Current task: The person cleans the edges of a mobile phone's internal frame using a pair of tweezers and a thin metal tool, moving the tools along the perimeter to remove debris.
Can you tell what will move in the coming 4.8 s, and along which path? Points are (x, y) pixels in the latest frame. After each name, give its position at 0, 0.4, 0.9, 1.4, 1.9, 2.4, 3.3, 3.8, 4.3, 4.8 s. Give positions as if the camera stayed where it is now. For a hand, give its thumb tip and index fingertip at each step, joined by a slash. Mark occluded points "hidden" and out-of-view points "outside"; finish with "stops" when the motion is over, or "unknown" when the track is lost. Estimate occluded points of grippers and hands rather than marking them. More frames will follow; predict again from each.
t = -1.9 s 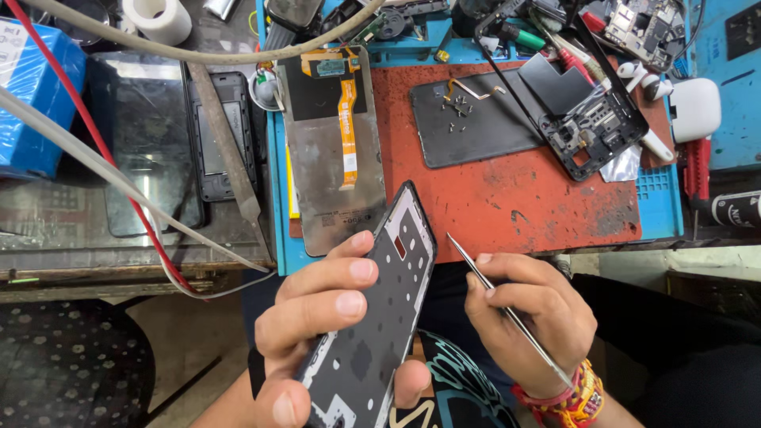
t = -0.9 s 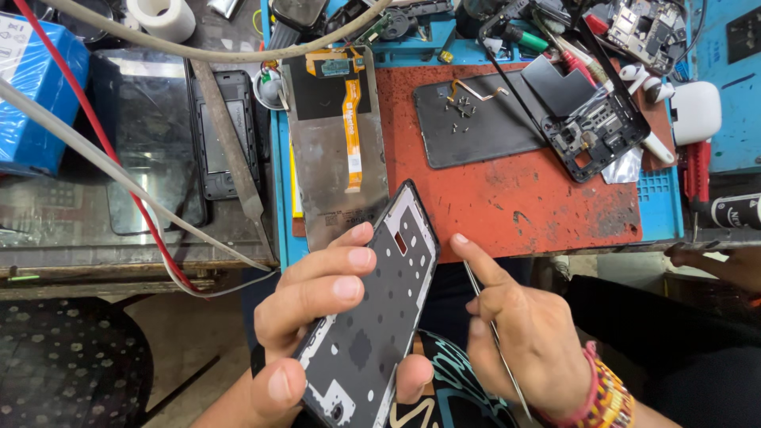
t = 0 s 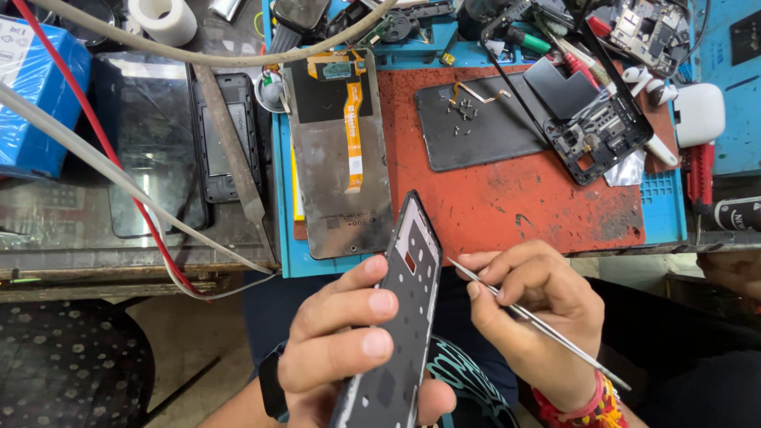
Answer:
black phone frame with silver edges and dots: (398, 327) (407, 327) (391, 328) (385, 303) (400, 295) (398, 287) (404, 284) stops
metal tweezers: (537, 323) (526, 319) (517, 315) (577, 325) (533, 313) (516, 306) (506, 285) (504, 290) (514, 297) (506, 294)
left hand: (460, 382)/(399, 380) (461, 393)/(423, 384) (455, 389)/(370, 394) (374, 331)/(294, 225) (389, 323)/(327, 213) (388, 299)/(337, 200) (398, 299)/(345, 201) (397, 294)/(345, 197) (409, 291)/(351, 197) (402, 301)/(347, 198)
right hand: (477, 288)/(505, 300) (467, 283)/(492, 295) (464, 279)/(490, 293) (511, 286)/(544, 296) (469, 287)/(494, 296) (455, 284)/(481, 287) (442, 268)/(470, 269) (443, 273)/(474, 276) (452, 272)/(481, 277) (445, 271)/(477, 277)

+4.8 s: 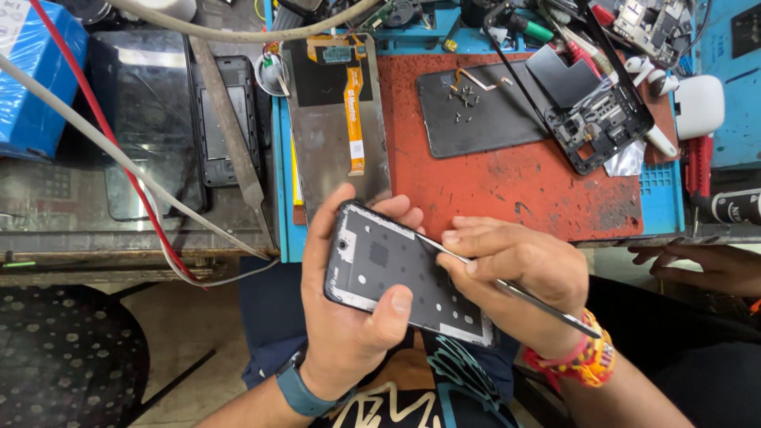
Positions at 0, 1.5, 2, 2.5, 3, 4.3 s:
black phone frame with silver edges and dots: (405, 273) (408, 289) (406, 296) (424, 353) (437, 365) (446, 361)
metal tweezers: (508, 287) (467, 264) (461, 243) (557, 327) (537, 359) (519, 356)
left hand: (404, 292)/(348, 188) (406, 291)/(356, 190) (391, 293)/(363, 196) (386, 355)/(428, 241) (417, 395)/(435, 257) (449, 404)/(446, 260)
right hand: (447, 263)/(479, 269) (399, 245)/(434, 245) (397, 232)/(424, 230) (489, 297)/(529, 300) (477, 327)/(515, 332) (459, 310)/(498, 323)

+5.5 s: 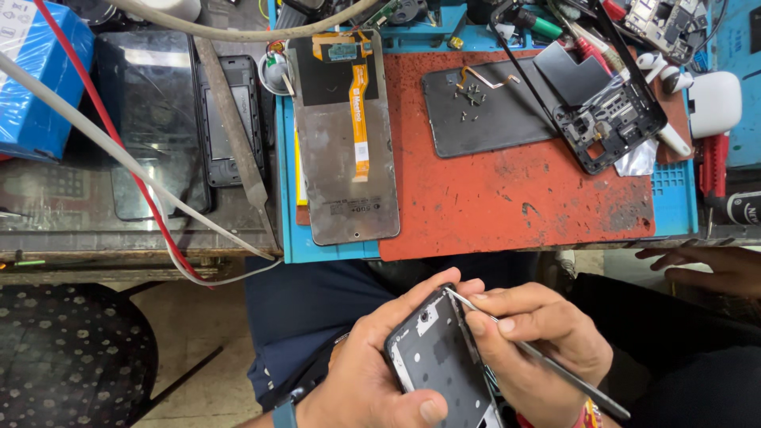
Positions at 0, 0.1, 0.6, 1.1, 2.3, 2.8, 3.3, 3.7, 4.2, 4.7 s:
black phone frame with silver edges and dots: (447, 372) (452, 375) (453, 374) (455, 376) (444, 382) (455, 388) (454, 385) (453, 390) (457, 395) (453, 405)
metal tweezers: (533, 353) (540, 364) (525, 367) (552, 365) (628, 367) (558, 370) (543, 366) (530, 380) (543, 375) (531, 400)
left hand: (438, 402)/(458, 276) (443, 406)/(460, 278) (456, 408)/(458, 275) (453, 412)/(455, 276) (405, 357)/(483, 277) (400, 343)/(482, 290) (407, 349)/(477, 297) (403, 357)/(475, 296) (406, 369)/(479, 297) (400, 372)/(485, 307)
right hand: (476, 320)/(502, 322) (482, 321)/(510, 331) (470, 321)/(500, 334) (501, 322)/(528, 330) (703, 351)/(608, 357) (500, 342)/(537, 341) (478, 340)/(515, 339) (476, 359)/(510, 352) (488, 352)/(530, 350) (480, 373)/(519, 372)

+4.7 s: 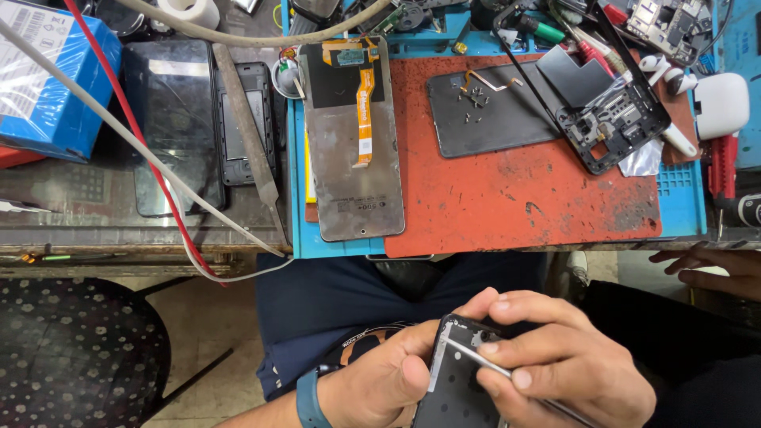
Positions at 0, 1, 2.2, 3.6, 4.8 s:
black phone frame with silver edges and dots: (458, 398) (462, 376) (467, 375) (464, 369) (451, 364)
metal tweezers: (535, 394) (509, 408) (597, 363) (586, 352) (619, 278)
left hand: (405, 362)/(491, 305) (400, 358)/(497, 308) (398, 345)/(494, 286) (411, 382)/(480, 278) (395, 357)/(456, 262)
right hand: (485, 367)/(523, 365) (475, 399)/(507, 396) (552, 339)/(590, 308) (532, 328)/(599, 297) (559, 268)/(588, 257)

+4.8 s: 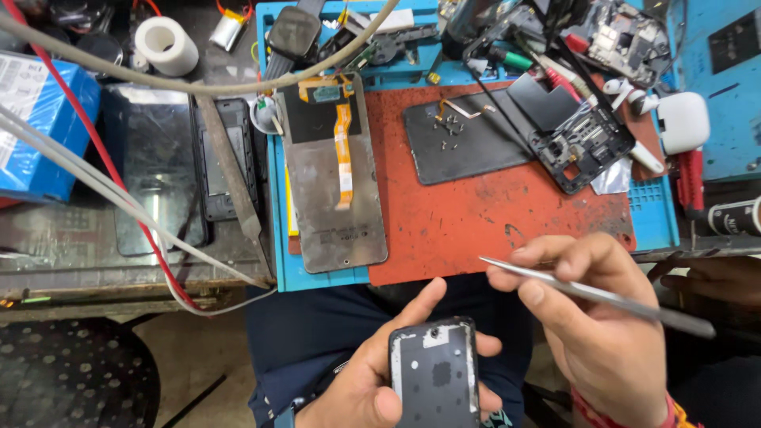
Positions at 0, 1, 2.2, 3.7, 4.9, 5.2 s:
black phone frame with silver edges and dots: (435, 390) (437, 378) (454, 388) (440, 376) (394, 298) (384, 303)
metal tweezers: (592, 294) (589, 269) (586, 367) (565, 279) (466, 187) (466, 187)
left hand: (377, 390)/(438, 283) (378, 372)/(444, 286) (428, 409)/(466, 309) (389, 385)/(451, 295) (352, 346)/(335, 198) (338, 359)/(312, 201)
right hand: (536, 286)/(562, 274) (536, 317)/(548, 274) (506, 344)/(538, 309) (538, 286)/(535, 247) (544, 267)/(552, 255) (543, 275)/(529, 264)

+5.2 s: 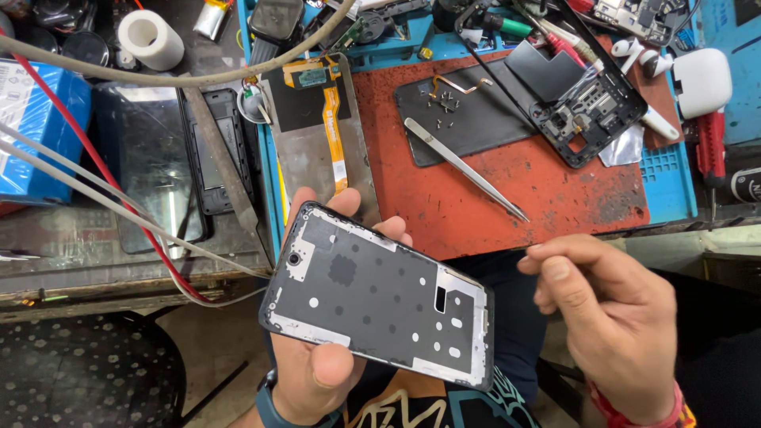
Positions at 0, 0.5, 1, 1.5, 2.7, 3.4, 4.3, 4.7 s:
black phone frame with silver edges and dots: (378, 297) (380, 310) (403, 330) (379, 323) (345, 362) (354, 372) (386, 372) (380, 357)
left hand: (322, 360)/(306, 193) (314, 366)/(317, 194) (351, 425)/(354, 217) (313, 409)/(313, 210) (216, 306)/(276, 283) outside/(283, 353) outside/(312, 385) (443, 427)/(316, 372)
right hand: (552, 261)/(538, 250) (502, 297)/(483, 291) (482, 300)/(474, 313) (504, 318)/(483, 297) (475, 360)/(453, 283) (460, 359)/(439, 283) (465, 338)/(449, 270) (460, 337)/(462, 322)

